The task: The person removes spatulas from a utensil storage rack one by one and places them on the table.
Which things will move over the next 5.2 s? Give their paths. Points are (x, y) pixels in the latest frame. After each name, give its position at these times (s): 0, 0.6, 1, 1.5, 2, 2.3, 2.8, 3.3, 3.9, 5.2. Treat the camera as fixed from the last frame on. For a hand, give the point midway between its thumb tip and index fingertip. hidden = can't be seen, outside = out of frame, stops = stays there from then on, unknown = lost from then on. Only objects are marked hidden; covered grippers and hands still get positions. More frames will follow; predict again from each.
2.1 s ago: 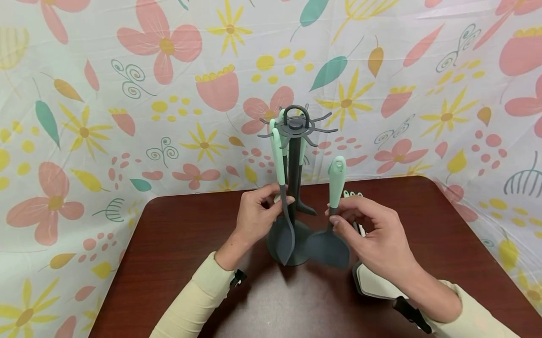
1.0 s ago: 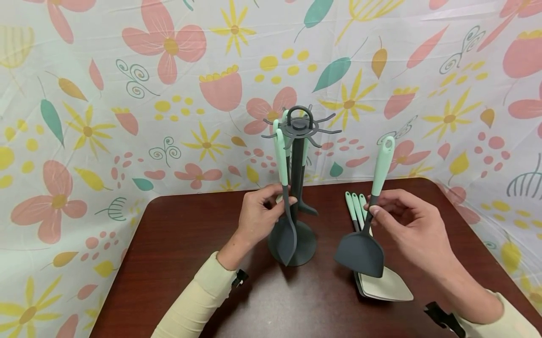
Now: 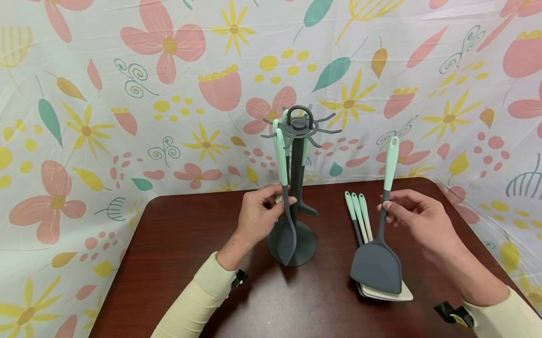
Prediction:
gray spatula with mint handle: (383, 218) (385, 224) (385, 228) (384, 231) (382, 234) (380, 237) (376, 239) (375, 241) (376, 246) (377, 248)
right hand: (392, 202) (393, 203) (392, 206) (392, 211) (388, 215) (386, 216) (382, 220) (381, 223) (381, 230) (391, 225)

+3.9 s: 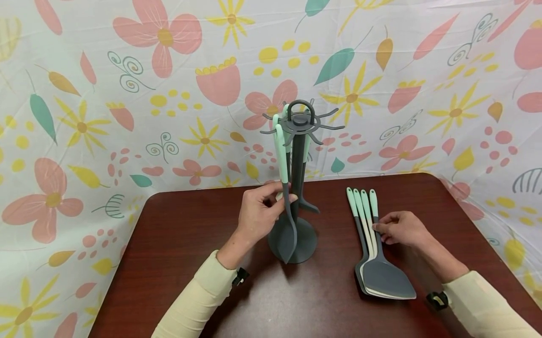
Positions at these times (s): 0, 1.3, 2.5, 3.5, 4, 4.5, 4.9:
right hand: (384, 228) (394, 222) (364, 196) (325, 182) (312, 178) (304, 172) (302, 168)

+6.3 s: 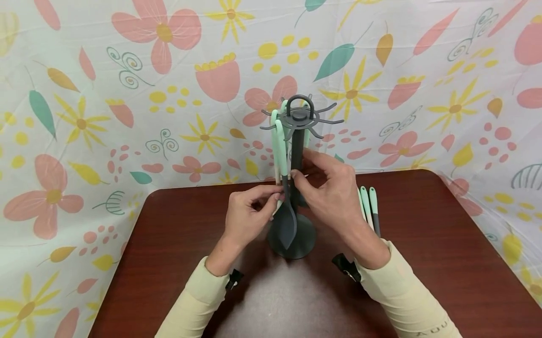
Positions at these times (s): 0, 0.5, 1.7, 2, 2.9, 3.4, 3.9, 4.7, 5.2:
gray spatula with mint handle: (286, 186) (286, 186) (284, 188) (282, 189) (280, 192) (275, 193) (265, 198) (247, 206) (237, 217)
left hand: (289, 192) (281, 185) (294, 184) (293, 185) (289, 189) (283, 190) (273, 193) (256, 198) (246, 205)

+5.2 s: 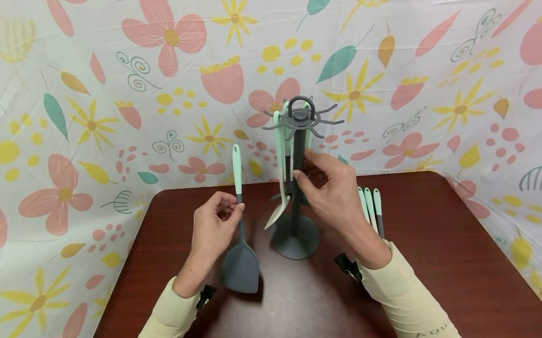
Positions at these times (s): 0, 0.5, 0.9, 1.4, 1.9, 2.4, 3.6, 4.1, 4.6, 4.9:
gray spatula with mint handle: (240, 217) (237, 230) (237, 240) (237, 245) (238, 248) stops
left hand: (249, 205) (247, 214) (247, 222) (247, 227) (248, 232) (248, 233) (247, 234) (249, 225) (256, 208) (265, 202)

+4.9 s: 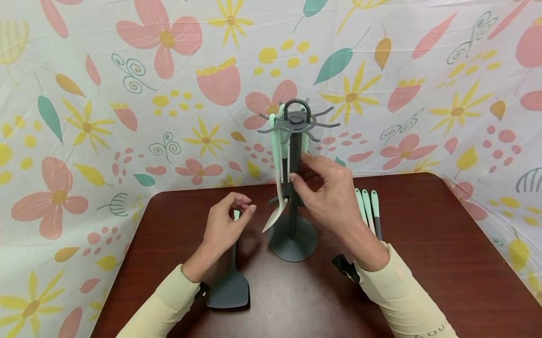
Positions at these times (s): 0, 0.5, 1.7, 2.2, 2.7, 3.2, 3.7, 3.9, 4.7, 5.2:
white spatula with mint handle: (278, 176) (278, 176) (279, 179) (278, 181) (274, 182) (272, 180) (269, 178) (266, 178) (251, 184) (240, 191)
left hand: (262, 204) (273, 191) (289, 178) (288, 181) (285, 180) (282, 178) (279, 178) (277, 177) (259, 181) (248, 185)

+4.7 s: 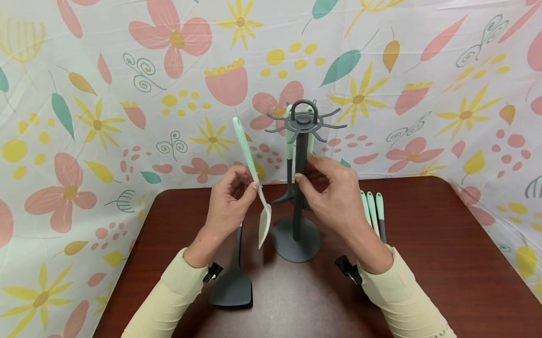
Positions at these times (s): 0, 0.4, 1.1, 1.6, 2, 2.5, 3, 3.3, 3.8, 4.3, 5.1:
white spatula with mint handle: (257, 183) (246, 190) (236, 198) (234, 207) (233, 215) (231, 225) (231, 231) (231, 236) (229, 241) (230, 245) (229, 250)
left hand: (265, 181) (253, 185) (245, 189) (242, 194) (242, 201) (242, 209) (242, 215) (242, 219) (240, 224) (240, 229) (240, 234)

